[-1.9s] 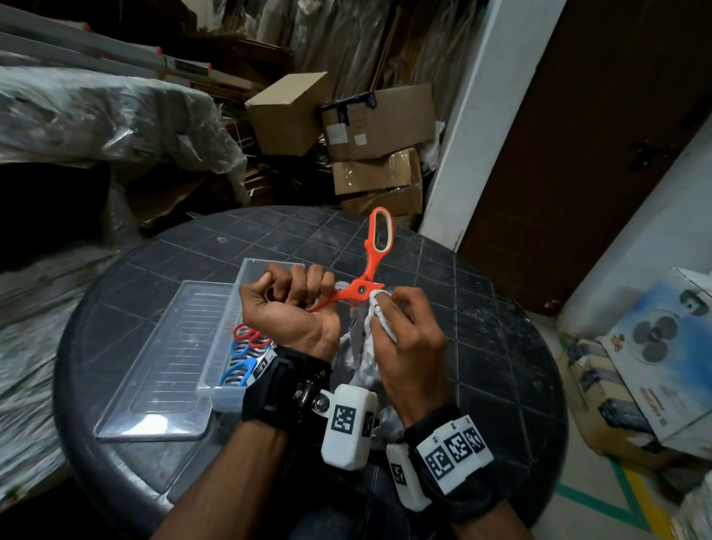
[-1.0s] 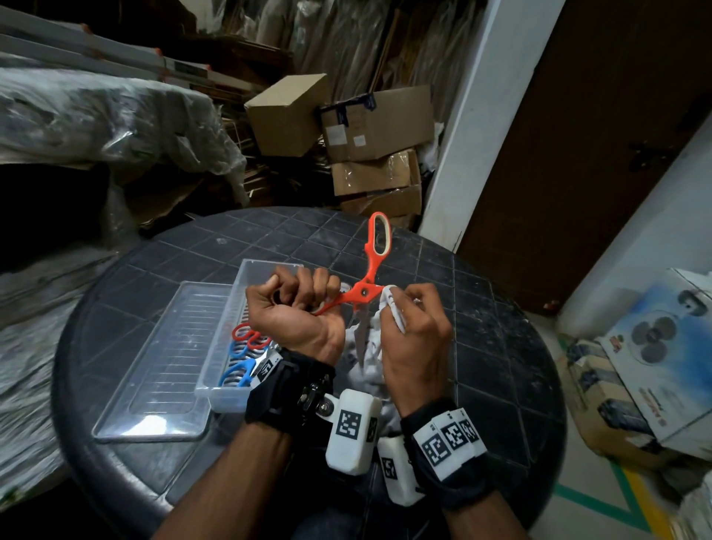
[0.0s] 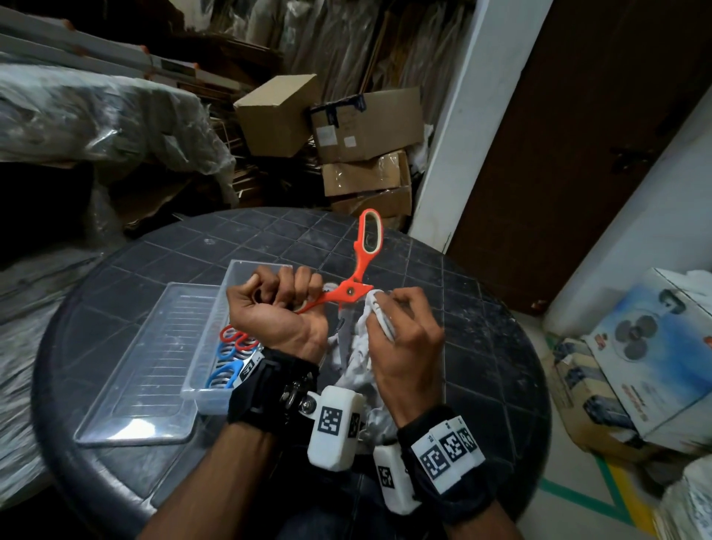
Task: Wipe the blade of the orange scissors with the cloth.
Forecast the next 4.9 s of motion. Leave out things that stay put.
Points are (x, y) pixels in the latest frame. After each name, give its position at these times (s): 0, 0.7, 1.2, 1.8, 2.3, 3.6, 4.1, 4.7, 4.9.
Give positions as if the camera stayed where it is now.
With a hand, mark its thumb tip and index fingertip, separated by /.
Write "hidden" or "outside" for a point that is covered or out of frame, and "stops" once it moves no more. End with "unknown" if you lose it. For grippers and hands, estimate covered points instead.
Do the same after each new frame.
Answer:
white cloth: (357, 351) (377, 352) (370, 359) (371, 361) (363, 359) (371, 366) (377, 371) (378, 356) (373, 366)
right hand: (377, 309)/(376, 299) (389, 299)/(392, 291) (384, 304)/(387, 298) (383, 304)/(387, 298) (373, 301)/(376, 295) (383, 307)/(386, 302) (356, 345)/(388, 294) (398, 338)/(388, 291) (361, 324)/(381, 293)

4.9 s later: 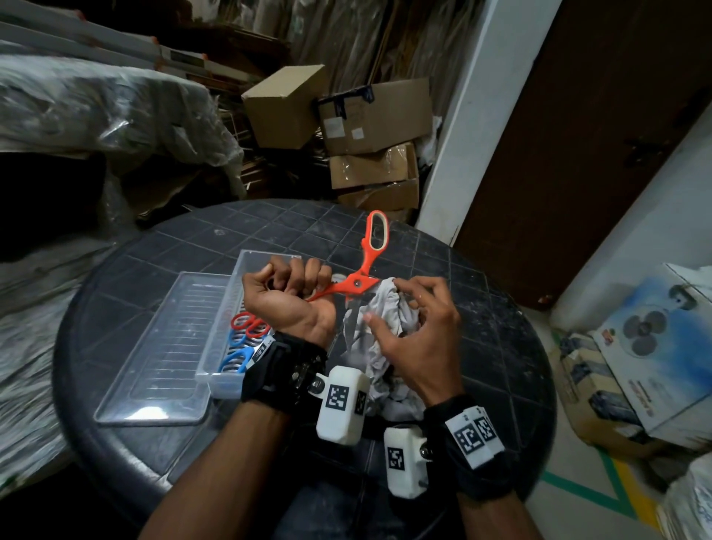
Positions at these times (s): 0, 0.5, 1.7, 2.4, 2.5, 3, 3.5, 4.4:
white cloth: (382, 354) (364, 341) (376, 341) (371, 341) (370, 342) (368, 345) (382, 347) (368, 343)
left hand: (275, 266)/(278, 288) (280, 268)/(286, 290) (283, 269)/(285, 291) (280, 266)/(288, 289) (280, 266)/(289, 289) (279, 266)/(289, 290) (278, 265)/(282, 289) (290, 269)/(293, 292)
right hand: (370, 313)/(389, 283) (379, 299)/(384, 287) (400, 300)/(403, 287) (393, 303)/(395, 288) (393, 304)/(391, 292) (384, 302)/(379, 305) (402, 299)/(398, 298) (381, 294)/(385, 294)

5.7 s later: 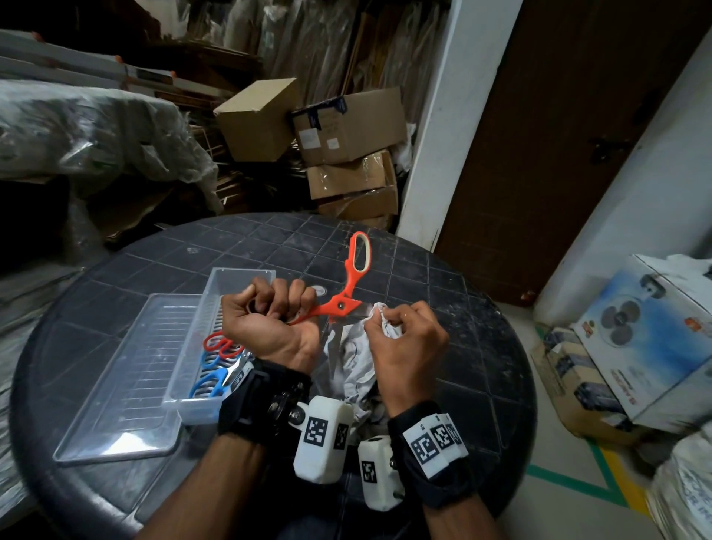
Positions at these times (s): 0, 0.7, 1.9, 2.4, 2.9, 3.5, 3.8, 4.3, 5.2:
right hand: (375, 314)/(381, 322) (379, 309)/(383, 318) (365, 316)/(367, 314) (374, 307)/(375, 305) (372, 311)/(376, 312) (367, 312)/(372, 317) (367, 306)/(374, 312) (377, 314)/(386, 318) (392, 307)/(397, 313)

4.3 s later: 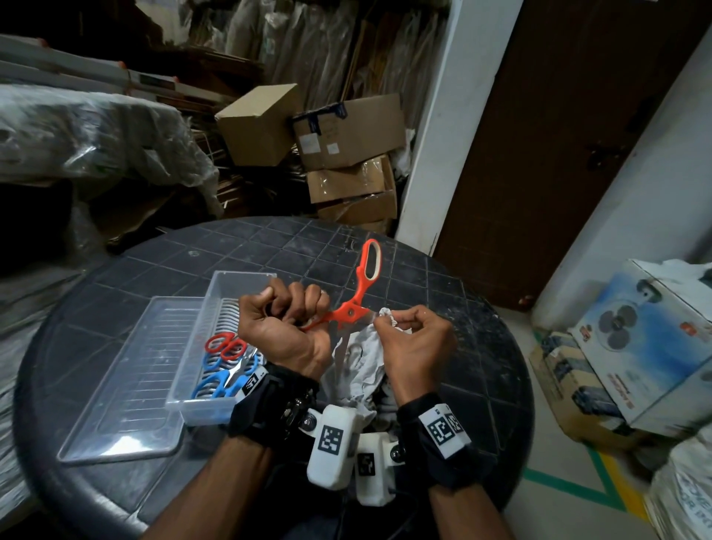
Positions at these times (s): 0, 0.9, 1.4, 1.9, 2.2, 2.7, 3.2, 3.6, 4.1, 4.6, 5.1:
orange scissors: (350, 312) (339, 303) (331, 308) (331, 311) (339, 306) (342, 302) (328, 307) (331, 308) (330, 304) (332, 305) (338, 312)
white cloth: (359, 365) (362, 364) (357, 367) (351, 368) (352, 367) (352, 364) (346, 362) (340, 358) (353, 364) (365, 364) (350, 370)
left hand: (276, 290)/(281, 315) (257, 283)/(265, 303) (244, 262)/(254, 304) (261, 288)/(260, 289) (276, 260)/(276, 257) (251, 255)/(285, 268) (234, 269)/(261, 305) (246, 268)/(262, 304) (244, 268)/(260, 305) (246, 268)/(262, 305) (255, 271)/(271, 310)
right hand: (376, 316)/(386, 320) (391, 310)/(396, 316) (380, 315)/(385, 320) (369, 317)/(375, 323) (373, 318)/(379, 324) (378, 313)/(384, 321) (365, 313)/(370, 320) (357, 310)/(363, 317) (378, 313)/(384, 321) (397, 314)/(403, 319) (370, 326)/(375, 332)

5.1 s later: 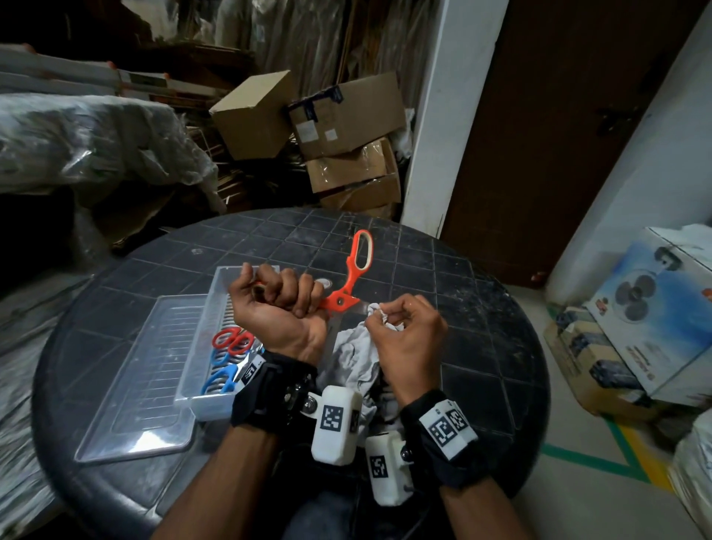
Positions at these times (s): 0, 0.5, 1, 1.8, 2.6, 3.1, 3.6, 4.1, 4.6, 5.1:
orange scissors: (340, 301) (341, 302) (345, 306) (344, 302) (337, 301) (345, 303) (345, 307) (325, 293) stops
white cloth: (357, 359) (368, 359) (357, 357) (371, 366) (358, 354) (366, 361) (367, 364) (372, 365) (355, 355) (355, 354)
left hand: (253, 264)/(272, 302) (255, 268)/(272, 303) (260, 268)/(278, 305) (257, 269)/(274, 304) (251, 263)/(269, 301) (258, 263)/(275, 302) (264, 265)/(279, 304) (236, 263)/(253, 298) stops
right hand: (375, 313)/(380, 318) (389, 310)/(397, 316) (371, 314)/(379, 321) (394, 329)/(402, 332) (373, 304)/(377, 307) (385, 315)/(390, 319) (389, 324)/(393, 327) (402, 309)/(404, 313) (366, 299)/(372, 298) (362, 293)/(379, 297)

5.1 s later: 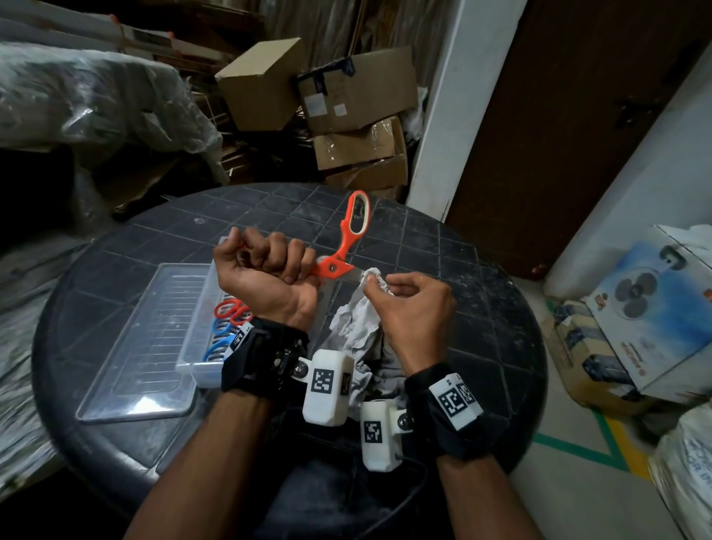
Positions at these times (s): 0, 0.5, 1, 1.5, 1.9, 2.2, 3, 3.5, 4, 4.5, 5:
white cloth: (358, 331) (352, 326) (355, 329) (363, 344) (364, 347) (364, 342) (355, 320) (356, 323) stops
left hand: (245, 230)/(261, 267) (238, 230)/(254, 267) (237, 233)/(254, 267) (242, 235)/(257, 270) (247, 237)/(259, 272) (243, 236)/(257, 270) (245, 238)/(257, 270) (248, 239)/(257, 268) (253, 239)/(262, 270) stops
right hand: (368, 270)/(385, 276) (366, 267)/(391, 266) (368, 282)/(369, 270) (370, 289)/(373, 277) (372, 295)/(372, 282) (365, 286)/(371, 278) (373, 282)/(367, 282) (377, 290)/(369, 289) (378, 300)/(374, 290) (389, 293)/(380, 298) (384, 300)/(380, 293)

